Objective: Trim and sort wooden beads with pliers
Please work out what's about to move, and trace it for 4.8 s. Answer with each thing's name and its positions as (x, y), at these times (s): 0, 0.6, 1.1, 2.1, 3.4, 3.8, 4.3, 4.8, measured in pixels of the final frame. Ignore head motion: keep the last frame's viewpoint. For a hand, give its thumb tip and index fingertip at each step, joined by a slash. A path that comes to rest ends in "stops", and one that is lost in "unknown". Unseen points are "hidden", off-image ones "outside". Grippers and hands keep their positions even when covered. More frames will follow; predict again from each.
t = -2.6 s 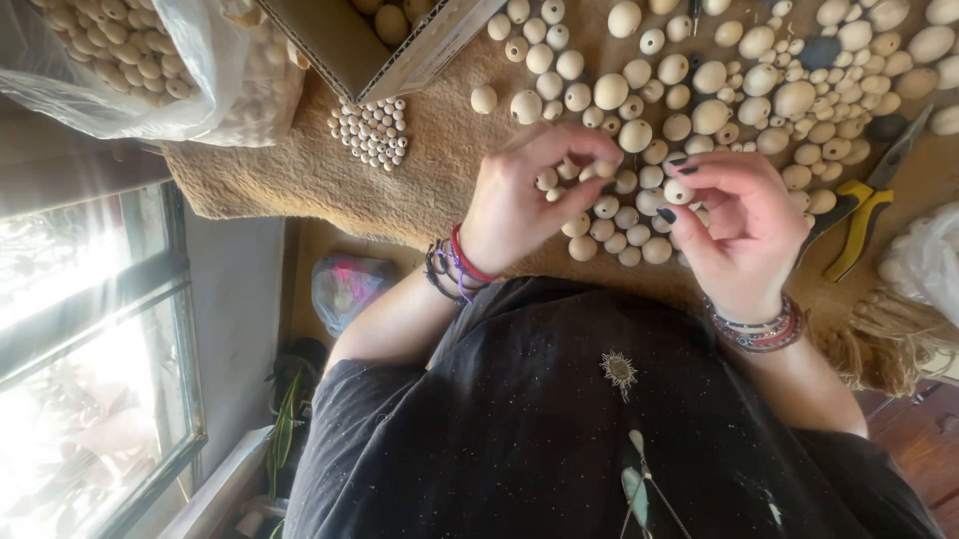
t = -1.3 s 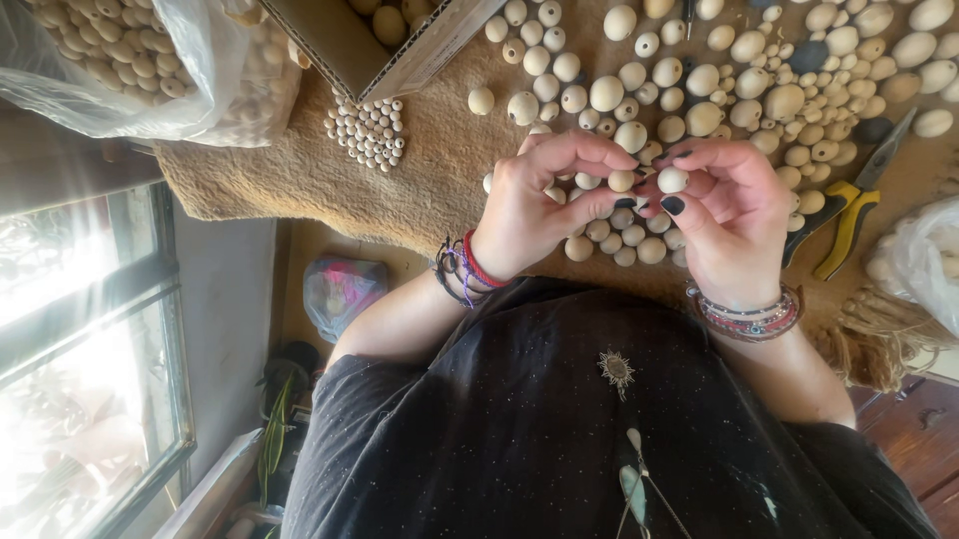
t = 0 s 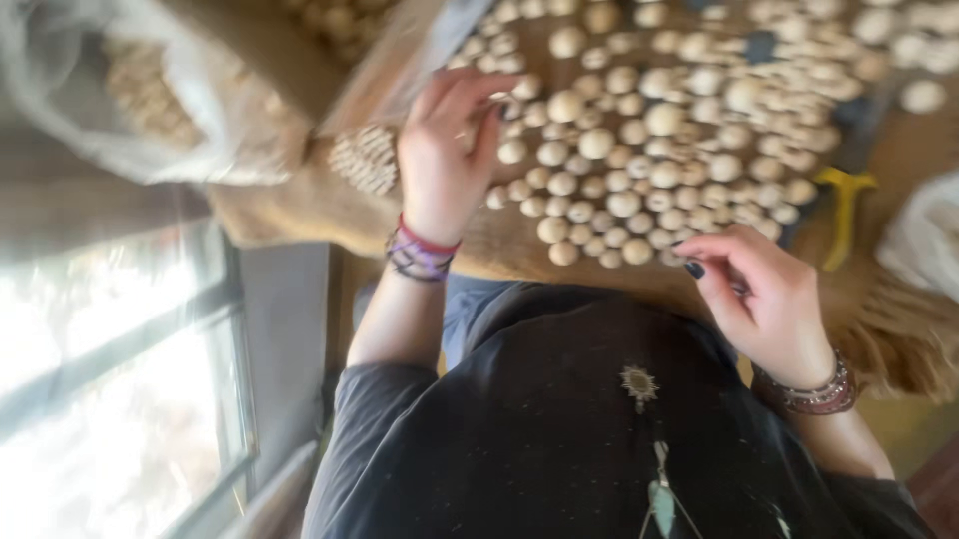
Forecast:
left hand: (484, 104)/(512, 84) (444, 153)/(448, 126) (444, 151)/(449, 140) (468, 189)/(523, 188) (587, 171)/(632, 146) (497, 95)/(528, 84) (534, 1)/outside (561, 60)/(565, 75)
right hand: (707, 261)/(684, 254) (579, 234)/(558, 224) (551, 222)/(545, 182) (542, 213)/(555, 172) (688, 224)/(673, 203) (679, 182)/(656, 145) (682, 171)/(664, 130) (713, 140)/(685, 116)

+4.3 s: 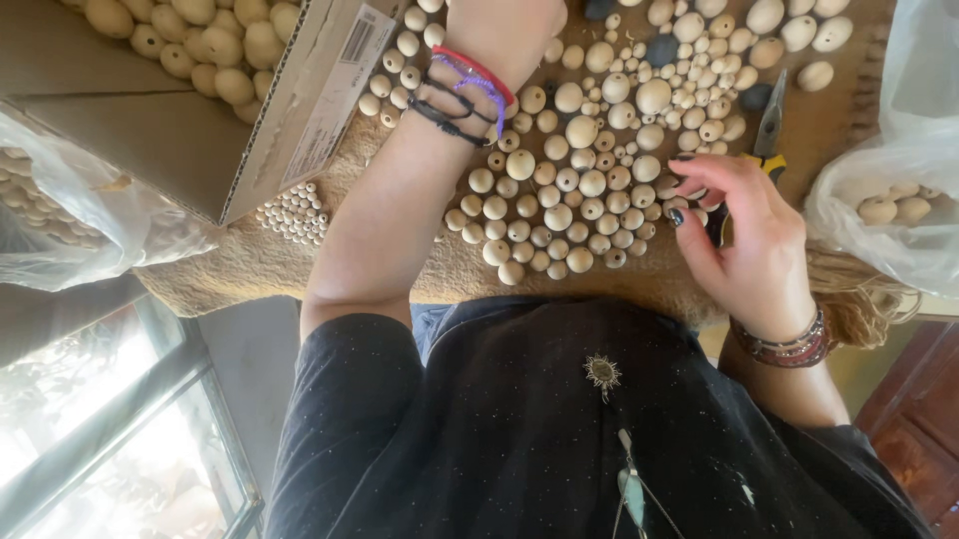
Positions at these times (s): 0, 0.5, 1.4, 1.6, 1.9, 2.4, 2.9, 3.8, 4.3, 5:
large wooden bead: hidden hidden (607, 188) (603, 204) (592, 199) outside hidden hidden hidden hidden
wooden bead with dark blemish: hidden hidden hidden (576, 135) (576, 135) (576, 135) (591, 155) (621, 193) (584, 207) hidden
left hand: (561, 22)/(575, 23) (576, 82)/(580, 98) (607, 196)/(602, 177) (602, 224)/(600, 181) (582, 228)/(594, 175) (540, 136)/(555, 116) (586, 159)/(586, 119) (592, 194)/(637, 156) (573, 236)/(572, 148) (548, 44)/(530, 3)
right hand: (693, 206)/(683, 167) (724, 180)/(703, 155) (642, 229)/(655, 182) (620, 238)/(646, 184) (627, 220)/(648, 178) outside unknown

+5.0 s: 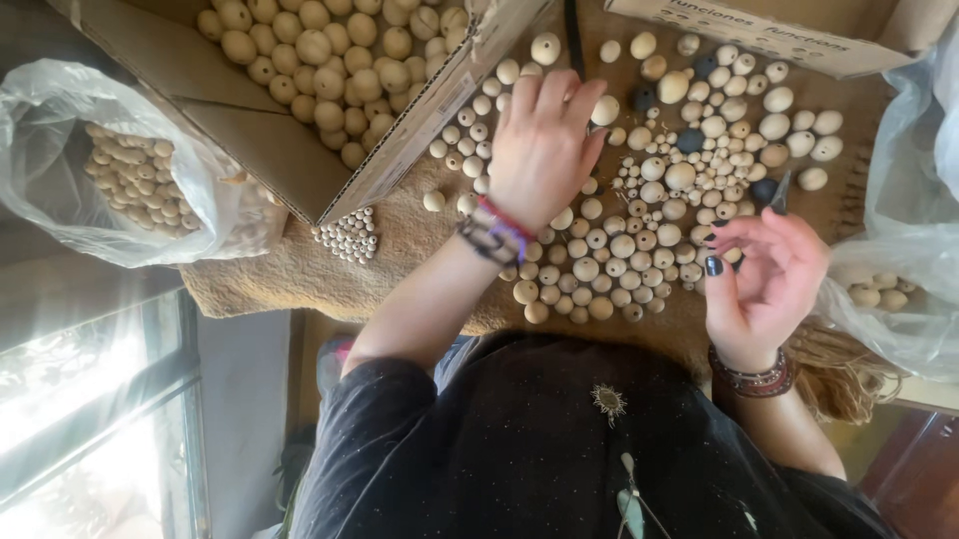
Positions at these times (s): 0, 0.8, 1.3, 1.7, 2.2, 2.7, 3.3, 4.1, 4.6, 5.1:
large wooden bead: (604, 109) (660, 219) (403, 66) hidden hidden hidden hidden hidden hidden hidden
large wooden bead: (545, 48) (545, 48) (545, 48) (572, 104) (618, 198) (633, 232) (651, 212) (448, 16) hidden hidden
large wooden bead: (673, 87) (673, 87) (673, 87) (673, 87) (673, 87) (673, 87) (673, 87) (673, 87) (701, 113) (703, 230)
left hand: (599, 124)/(591, 91) (634, 230)/(687, 190) (416, 92)/(394, 50) (550, 62)/(551, 43) (601, 225)/(625, 173) (609, 257)/(633, 209) (593, 200)/(623, 199) (513, 92)/(527, 75) (699, 133)/(714, 95) (701, 266)/(715, 203)
right hand: (722, 252)/(767, 216) (657, 237)/(693, 192) (685, 233)/(751, 172) (701, 228)/(759, 167) (666, 235)/(695, 193) (633, 251)/(648, 204) (665, 225)/(638, 196) (795, 248)/(823, 248) (769, 251)/(793, 239) (723, 262)/(734, 236)

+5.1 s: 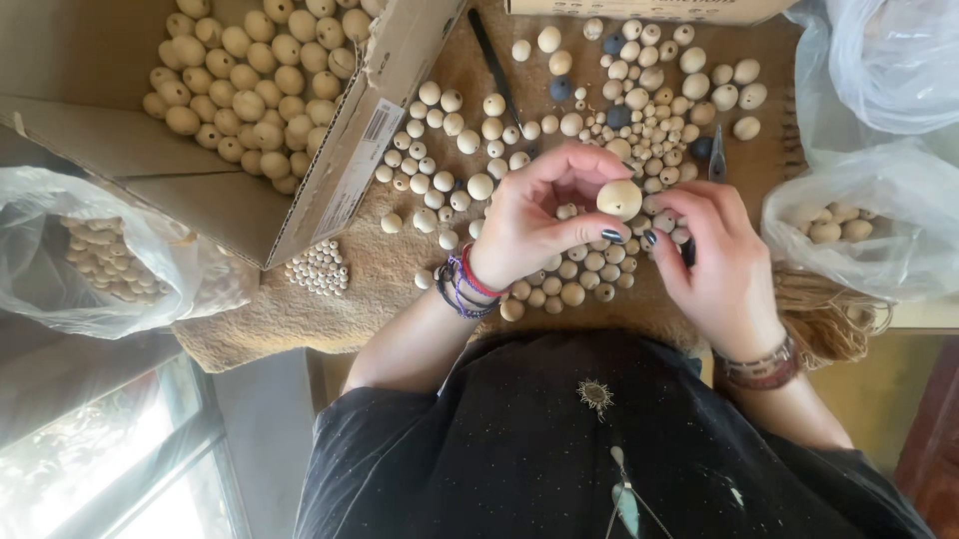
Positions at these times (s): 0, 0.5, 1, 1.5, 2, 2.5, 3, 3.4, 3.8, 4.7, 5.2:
yellow and black pliers: (718, 168) (718, 168) (727, 196) (666, 253) (651, 256) (641, 286) (645, 285) (656, 266) (672, 266) (646, 270) (632, 256)
large wooden bead: (619, 199) (598, 199) (576, 226) (548, 217) (538, 228) (538, 237) (539, 239) (542, 254) (544, 250) (538, 240) (544, 238)
left hand: (626, 234)/(627, 172) (571, 197)/(625, 183) (590, 262)/(570, 211) (571, 244)/(563, 201) (558, 252)/(556, 204) (558, 249)/(547, 223) (561, 258)/(552, 228) (556, 287)/(559, 250) (554, 278)/(561, 238) (553, 262)/(556, 220) (539, 204)/(568, 236)
right hand: (667, 226)/(671, 199) (693, 260)/(748, 201) (720, 244)/(765, 191) (722, 274)/(695, 222) (733, 247)/(698, 220) (666, 307)/(648, 319) (679, 315)/(652, 309) (725, 232)/(702, 228) (714, 238)/(710, 221) (694, 306)/(669, 244) (701, 215)/(685, 210)

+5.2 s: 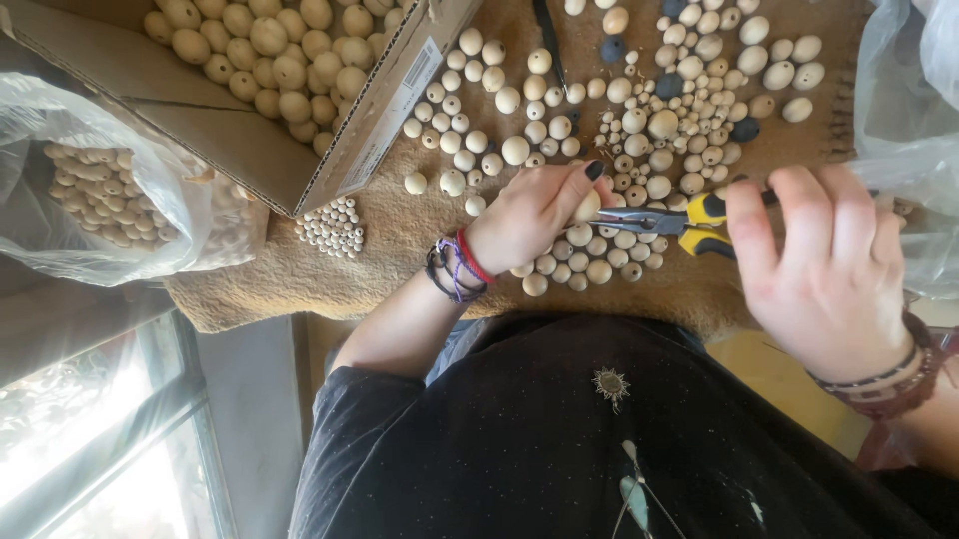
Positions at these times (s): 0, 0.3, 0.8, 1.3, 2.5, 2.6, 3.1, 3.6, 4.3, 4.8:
yellow and black pliers: (698, 226) (690, 225) (668, 262) (699, 219) (750, 206) (740, 216) stops
large wooden bead: (586, 207) (591, 198) (601, 182) (607, 181) (621, 180) (612, 178) hidden hidden hidden hidden
large wooden bead: (664, 124) (664, 124) (664, 124) (664, 124) (664, 124) (664, 124) (664, 124) (684, 143) (719, 176) (724, 193)
left hand: (590, 167)/(611, 206) (593, 181)/(612, 160) (587, 206)/(602, 151) (584, 198)/(615, 153) (618, 190)/(642, 154) (617, 185)/(638, 154) (514, 143)/(561, 118) (665, 125)/(679, 117) (703, 183)/(718, 121) (703, 195)/(737, 160)
right hand: (764, 191)/(749, 184) (738, 234)/(718, 195) (710, 319)/(643, 308) (716, 257)/(718, 192) (724, 238)/(795, 198) (727, 240)/(788, 197) (679, 278)/(666, 280) (758, 259)/(752, 263) (736, 209)/(757, 182) (726, 210)/(751, 171)

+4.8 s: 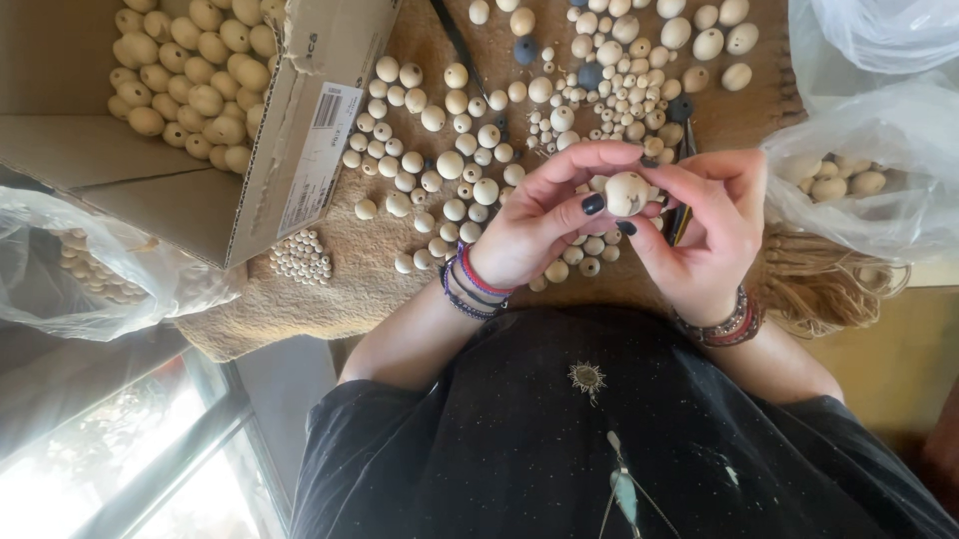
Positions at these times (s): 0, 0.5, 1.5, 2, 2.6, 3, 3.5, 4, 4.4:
large wooden bead: (625, 193) (606, 211) hidden hidden hidden hidden hidden hidden hidden
large wooden bead: (399, 204) (399, 204) (402, 216) (404, 224) (424, 253) (433, 255) hidden hidden hidden
left hand: (597, 200)/(632, 158) (596, 219)/(614, 183) (354, 182)/(352, 169) (424, 221)/(378, 206) (412, 274)/(419, 201) (422, 281)/(420, 227) (224, 171)/(197, 132) (417, 249)/(414, 233) (440, 253)/(423, 238)
right hand: (628, 210)/(652, 166) (691, 228)/(687, 213) (616, 211)/(626, 206) (557, 216)/(555, 210) (444, 261)/(446, 223) (463, 256)/(464, 231) (509, 230)/(506, 210) (566, 216)/(570, 196) (522, 238)/(520, 224)

